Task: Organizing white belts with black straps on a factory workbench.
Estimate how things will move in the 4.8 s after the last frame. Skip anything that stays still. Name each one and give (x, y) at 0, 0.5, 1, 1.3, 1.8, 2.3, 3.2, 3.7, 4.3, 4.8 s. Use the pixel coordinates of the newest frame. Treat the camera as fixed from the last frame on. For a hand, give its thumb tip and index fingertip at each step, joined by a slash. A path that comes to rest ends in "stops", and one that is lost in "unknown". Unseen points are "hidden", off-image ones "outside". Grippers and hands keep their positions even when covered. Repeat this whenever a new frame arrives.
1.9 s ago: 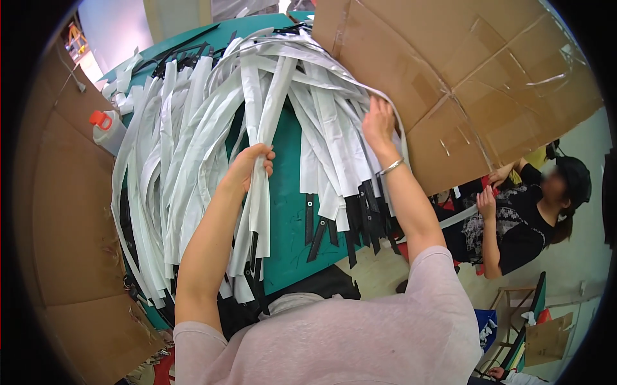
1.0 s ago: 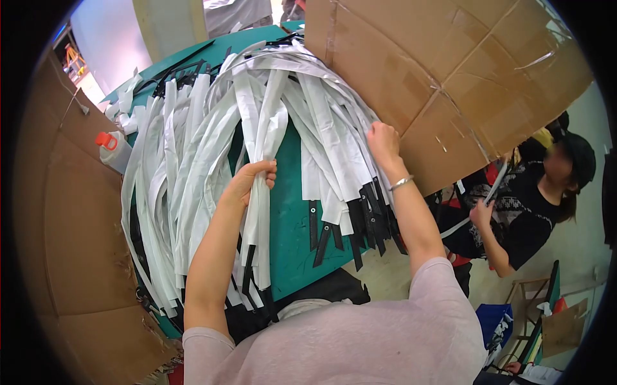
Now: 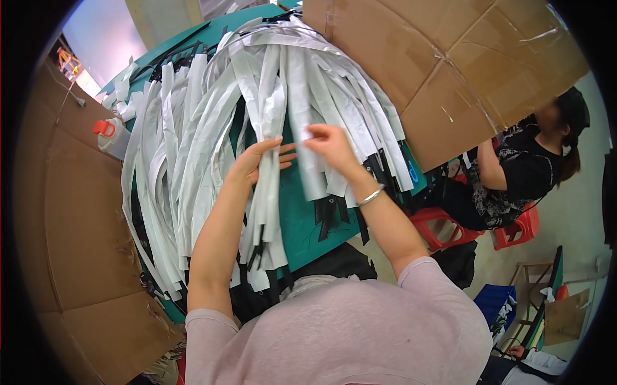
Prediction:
bundle of white belts with black straps: (269, 159) (262, 157) (264, 158) (257, 159) (255, 159) (262, 155) (210, 163) (240, 152) (244, 148) (222, 149)
white belt with black strap: hidden hidden hidden hidden hidden hidden hidden hidden (345, 123) (310, 121)
left hand: (277, 140)/(279, 142) (274, 141)/(276, 146) (273, 142)/(275, 144) (267, 144)/(269, 145) (261, 143)/(267, 145) (263, 142)/(270, 145) (213, 153)/(211, 153) (261, 143)/(259, 143) (253, 149)/(262, 136) (284, 141)/(264, 148)
right hand: (307, 141)/(308, 130) (317, 145)/(321, 145) (315, 145)/(315, 144) (330, 147)/(332, 136) (305, 151)/(308, 143) (293, 151)/(299, 147) (322, 134)/(321, 136) (281, 172)/(292, 153) (339, 141)/(340, 137) (319, 154)/(318, 148)

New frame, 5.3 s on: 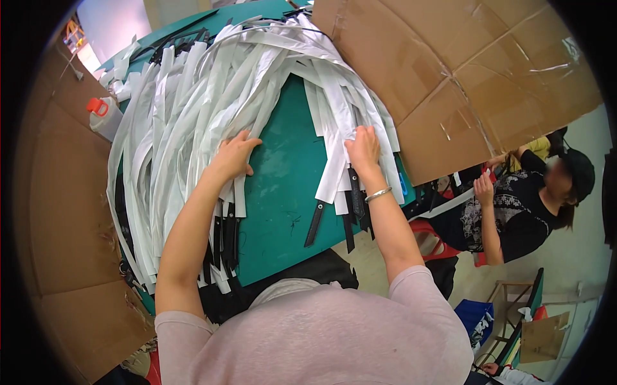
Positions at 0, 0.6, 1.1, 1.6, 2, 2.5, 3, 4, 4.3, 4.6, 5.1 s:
white belt with black strap: (345, 120) (289, 113) hidden hidden hidden hidden hidden hidden hidden hidden hidden
white belt with black strap: hidden hidden (293, 126) (273, 139) hidden hidden hidden hidden hidden hidden hidden
white belt with black strap: hidden hidden hidden hidden hidden hidden hidden (341, 142) (338, 138) (336, 138) (297, 125)
left hand: (243, 170)/(259, 141) (286, 138)/(274, 125) (270, 144)/(268, 145) (262, 144)/(259, 142) (275, 155)/(277, 136) (292, 142)/(276, 148) (280, 144)/(273, 141) (273, 145)/(265, 146) (278, 148)/(265, 148) (258, 154)/(254, 150) (263, 160)/(266, 135)
right hand: (345, 142)/(354, 134) (297, 165)/(302, 159) (298, 158)/(302, 155) (307, 149)/(311, 146) (354, 140)/(360, 133) (304, 175)/(307, 169) (308, 163)/(309, 157) (322, 159)/(342, 143) (326, 154)/(343, 141) (328, 146)/(340, 141) (298, 127)/(302, 123)

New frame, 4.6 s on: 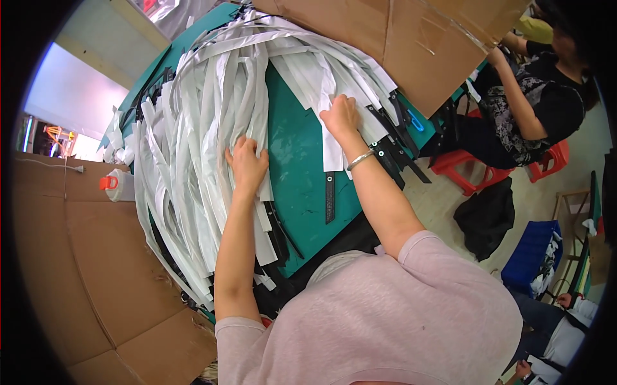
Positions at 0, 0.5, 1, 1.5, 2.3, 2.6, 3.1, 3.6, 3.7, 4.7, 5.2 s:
white belt with black strap: (329, 101) (283, 107) (284, 103) hidden hidden hidden hidden hidden hidden hidden hidden
white belt with black strap: hidden hidden hidden hidden (329, 72) (277, 115) hidden hidden hidden hidden hidden
white belt with black strap: hidden hidden hidden hidden hidden hidden (326, 88) (274, 110) hidden hidden hidden
white belt with black strap: hidden hidden hidden hidden hidden hidden hidden (332, 94) (310, 107) hidden hidden
white belt with black strap: hidden hidden hidden hidden hidden hidden hidden hidden hidden (283, 133) (273, 150)
left hand: (260, 150)/(255, 148) (266, 154)/(257, 131) (258, 161)/(260, 130) (263, 147)/(254, 131) (267, 130)/(264, 125) (267, 131)/(265, 125) (278, 122)/(273, 139) (271, 137)/(265, 143) (275, 135)/(269, 136) (263, 128)/(258, 133) (282, 141)/(285, 137)
right hand: (324, 112)/(335, 103) (285, 109)/(287, 104) (347, 80)/(347, 79) (307, 103)/(307, 103) (332, 87)/(340, 91) (300, 134)/(303, 121) (332, 110)/(334, 112) (343, 115)/(339, 105) (317, 126)/(315, 119) (281, 190)/(291, 188) (355, 110)/(362, 110)

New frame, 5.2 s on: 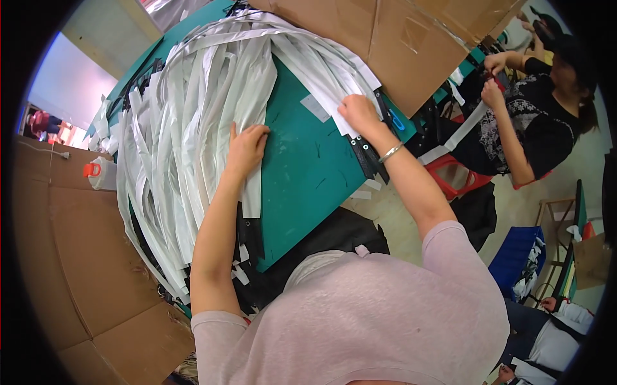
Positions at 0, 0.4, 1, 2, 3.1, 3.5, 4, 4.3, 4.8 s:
white belt with black strap: (333, 87) (267, 112) hidden hidden hidden hidden hidden hidden hidden
white belt with black strap: hidden hidden hidden hidden (285, 92) (276, 102) hidden hidden hidden
white belt with black strap: hidden hidden hidden hidden hidden (317, 88) (317, 88) (314, 91) (286, 101)
left hand: (262, 135)/(266, 132) (270, 123)/(263, 129) (271, 118)/(268, 126) (256, 120)/(259, 114) (274, 117)/(266, 123) (268, 119)/(264, 122) (274, 118)/(264, 124) (279, 128)/(293, 108) (278, 124)/(291, 105)
right hand: (337, 109)/(344, 109) (280, 135)/(287, 131) (294, 127)/(295, 118) (316, 120)/(330, 108) (281, 139)/(285, 134) (344, 102)/(351, 97) (293, 129)/(299, 123) (320, 127)/(323, 124) (330, 119)/(328, 118)

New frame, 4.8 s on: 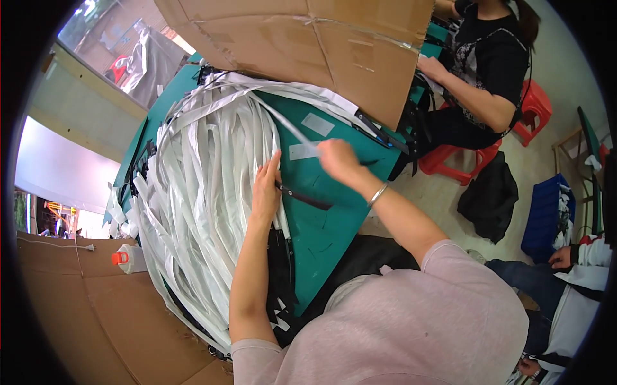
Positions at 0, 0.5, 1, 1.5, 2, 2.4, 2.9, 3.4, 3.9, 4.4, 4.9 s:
bundle of white belts with black straps: (207, 193) (207, 193) (207, 193) (207, 193) (207, 193) (207, 193) (207, 193) (207, 193) (214, 223) (216, 232) (212, 217)
white belt with black strap: hidden (315, 101) (302, 115) (267, 146) hidden hidden hidden hidden hidden hidden hidden
white belt with black strap: hidden hidden hidden (304, 113) (272, 136) hidden hidden hidden hidden hidden hidden
white belt with black strap: hidden hidden hidden hidden (289, 91) (251, 145) (245, 138) (246, 143) hidden hidden hidden
white belt with black strap: hidden hidden hidden hidden hidden (286, 100) (285, 101) (278, 118) hidden hidden hidden
left hand: (273, 178)/(278, 157) (268, 192)/(275, 178) (270, 195)/(280, 169) (287, 165)/(278, 160) (279, 172)/(276, 165) (279, 168)/(275, 166) (279, 174)/(277, 170) (277, 173)/(274, 169) (178, 285)/(162, 298) (177, 282)/(184, 297) (212, 238)/(208, 233)
right hand: (320, 156)/(317, 156) (342, 122)/(347, 123) (324, 139)/(329, 132) (324, 142)/(325, 138) (332, 104)/(333, 101) (296, 171)/(295, 167) (315, 101)/(314, 99) (288, 127)/(292, 124) (254, 172)/(268, 147) (235, 164)/(241, 170) (217, 208)/(224, 212)

